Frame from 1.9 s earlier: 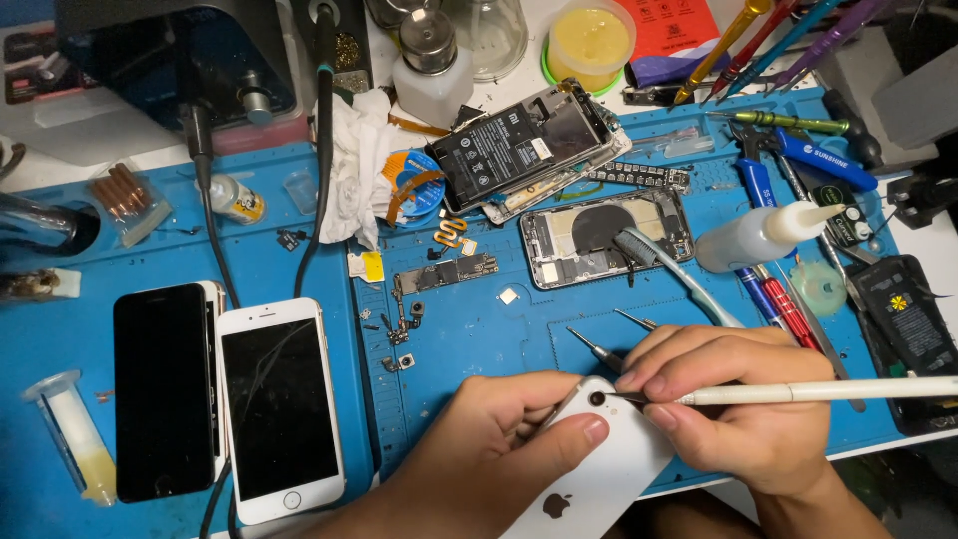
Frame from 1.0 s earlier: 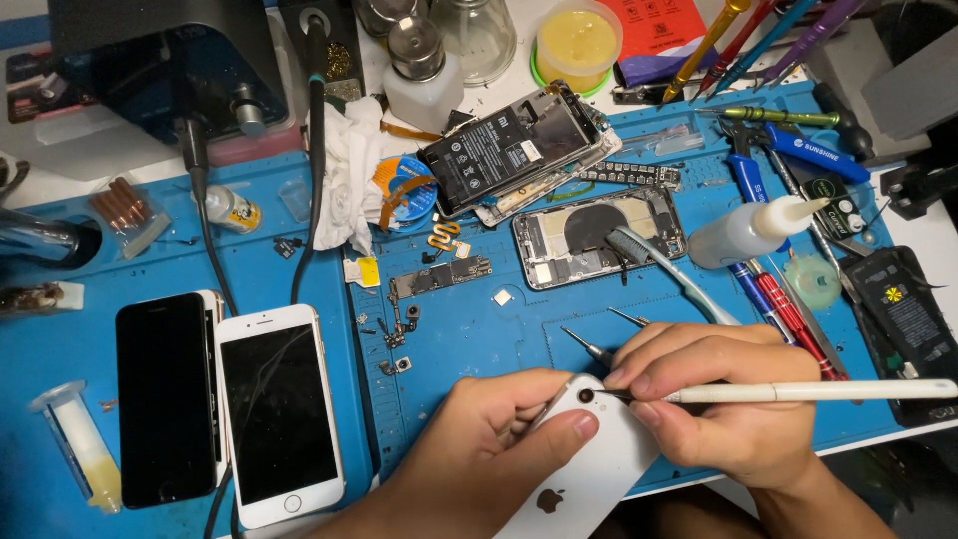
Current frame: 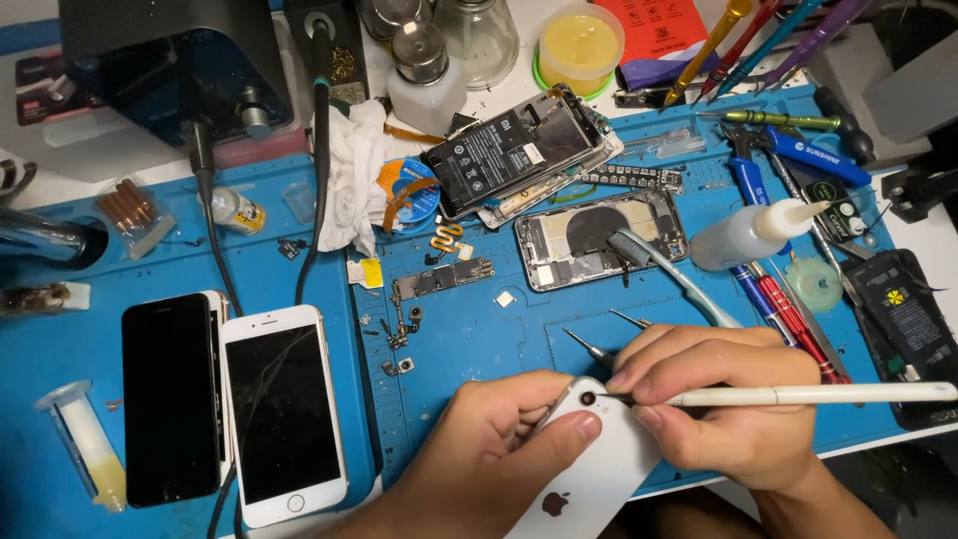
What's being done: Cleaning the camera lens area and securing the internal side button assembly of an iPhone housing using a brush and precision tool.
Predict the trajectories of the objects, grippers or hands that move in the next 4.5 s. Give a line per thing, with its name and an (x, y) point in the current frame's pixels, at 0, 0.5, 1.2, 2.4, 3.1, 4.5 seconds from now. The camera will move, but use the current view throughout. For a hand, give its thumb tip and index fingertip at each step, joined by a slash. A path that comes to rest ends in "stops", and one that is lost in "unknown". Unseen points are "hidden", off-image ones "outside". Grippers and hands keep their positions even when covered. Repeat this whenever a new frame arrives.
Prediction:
white iPhone with Apple logo: (573, 488) (572, 487) (576, 490) (575, 489) (575, 488) (615, 444)
white-handled precision knife: (781, 395) (782, 394) (782, 400) (777, 410) (777, 411) (730, 456)
left hand: (596, 422)/(604, 441) (596, 418)/(599, 442) (597, 425)/(594, 449) (596, 422)/(575, 455) (596, 423)/(601, 435) (581, 417)/(610, 362)
right hand: (635, 414)/(639, 398) (640, 413)/(641, 394) (638, 411)/(642, 407) (637, 424)/(639, 415) (635, 421)/(634, 409) (632, 450)/(641, 422)

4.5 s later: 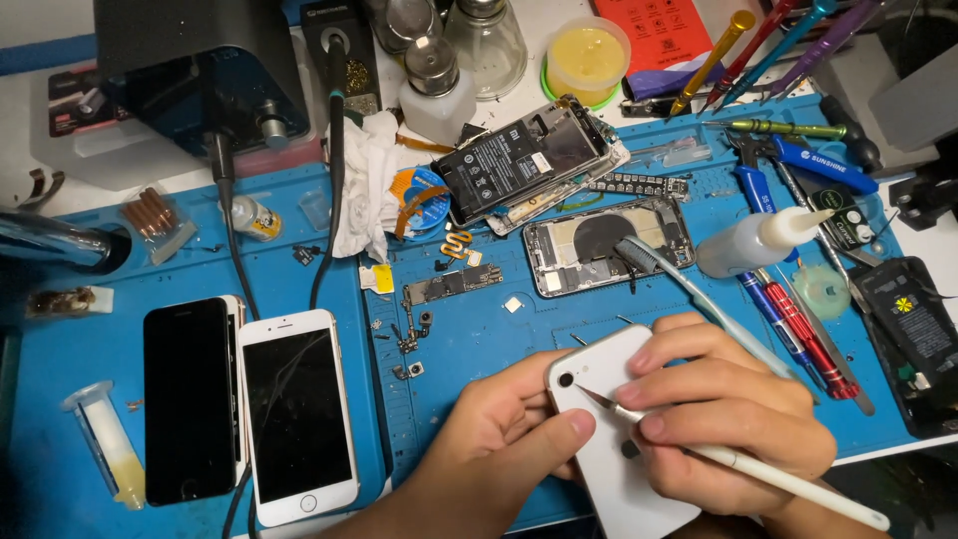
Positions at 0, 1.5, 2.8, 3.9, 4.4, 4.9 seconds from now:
white iPhone with Apple logo: (621, 446) (611, 447) (541, 420) (527, 376) (526, 371) (497, 356)
white-handled precision knife: (733, 458) (730, 403) (738, 406) (678, 456) (753, 401) (731, 431)
left hand: (588, 419)/(616, 366) (580, 395)/(594, 330) (606, 467)/(544, 319) (572, 422)/(545, 300) (569, 412)/(544, 291) (531, 392)/(510, 280)
right hand: (638, 452)/(647, 424) (651, 374)/(644, 349) (648, 369)/(642, 358) (625, 458)/(629, 428) (712, 386)/(729, 366) (691, 420)/(679, 399)

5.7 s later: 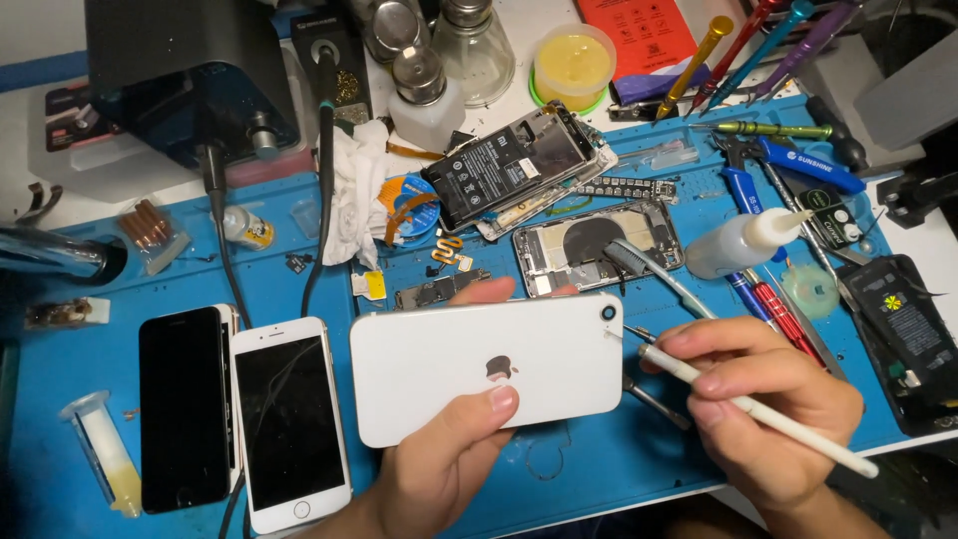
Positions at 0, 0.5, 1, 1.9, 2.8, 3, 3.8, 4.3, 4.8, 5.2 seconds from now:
white iPhone with Apple logo: (485, 368) (486, 369) (487, 369) (489, 369) (490, 369) (490, 373) (503, 403) stops
white-handled precision knife: (744, 403) (747, 408) (745, 405) (746, 413) (750, 407) (749, 407) (775, 426) (772, 425) stops
left hand: (505, 387)/(511, 296) (506, 383)/(517, 297) (504, 383)/(515, 297) (504, 385)/(519, 298) (502, 383)/(516, 299) (510, 396)/(525, 297) (556, 443)/(533, 332) (560, 440)/(533, 332) (560, 438)/(533, 337) (561, 438)/(535, 341)
right hand: (702, 405)/(703, 387) (704, 400)/(699, 385) (706, 401)/(700, 385) (704, 410)/(697, 397) (712, 402)/(708, 391) (710, 401)/(706, 389) (668, 398)/(685, 379) (664, 396)/(678, 377) stops

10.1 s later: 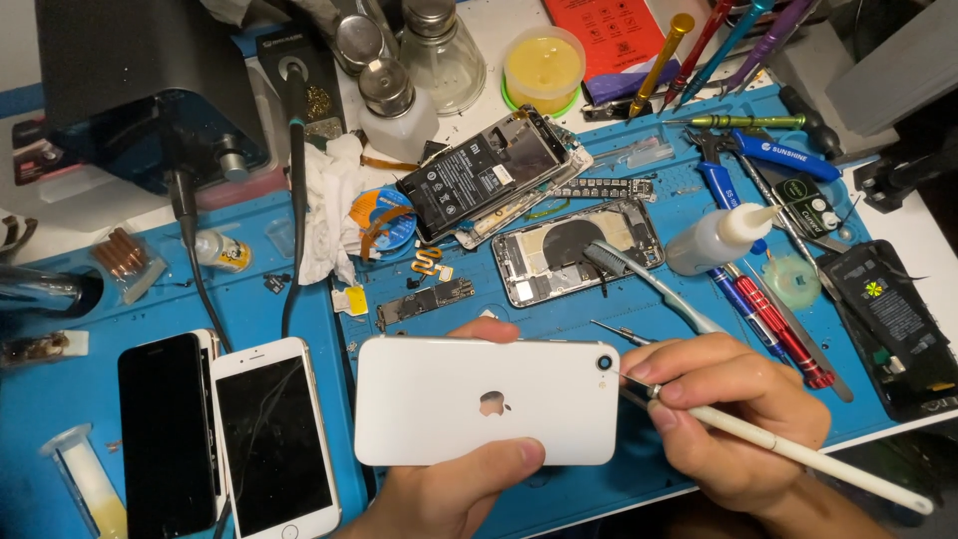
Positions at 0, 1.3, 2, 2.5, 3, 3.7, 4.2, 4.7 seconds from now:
white-handled precision knife: (772, 442) (765, 442) (756, 443) (745, 453) (748, 458) (759, 458) stops
right hand: (660, 414)/(668, 400) (656, 408)/(664, 399) (644, 404)/(649, 399) (629, 411)/(641, 403) (635, 409)/(646, 405) (640, 408)/(652, 407) (641, 409)/(651, 408) (648, 408)/(657, 402)

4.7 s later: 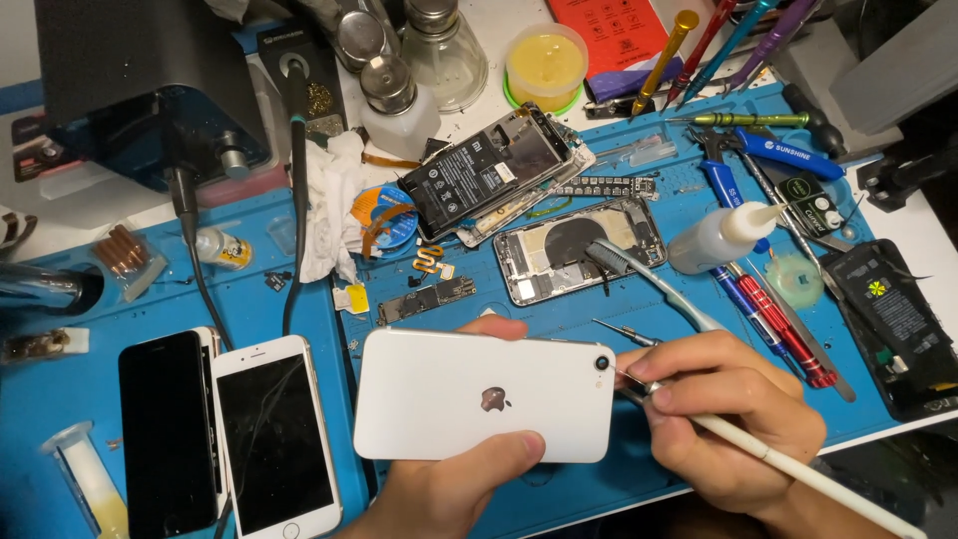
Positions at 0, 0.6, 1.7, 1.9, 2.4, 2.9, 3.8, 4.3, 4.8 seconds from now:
white iPhone with Apple logo: (484, 398) (486, 400) (489, 404) (487, 399) (477, 383) (471, 367) (469, 385) stops
white-handled precision knife: (766, 454) (768, 449) (769, 451) (767, 450) (760, 440) (750, 436) (739, 451) stops
left hand: (533, 441)/(515, 334) (534, 440)/(517, 338) (541, 445)/(518, 342) (536, 441)/(517, 339) (532, 418)/(499, 299) (530, 415)/(514, 337) (538, 424)/(513, 326) stops
right hand: (651, 408)/(661, 402) (654, 403)/(659, 397) (648, 407)/(665, 397) (647, 406)/(661, 397) (644, 409)/(656, 399) (633, 421)/(643, 413) (621, 410)/(633, 403) stops

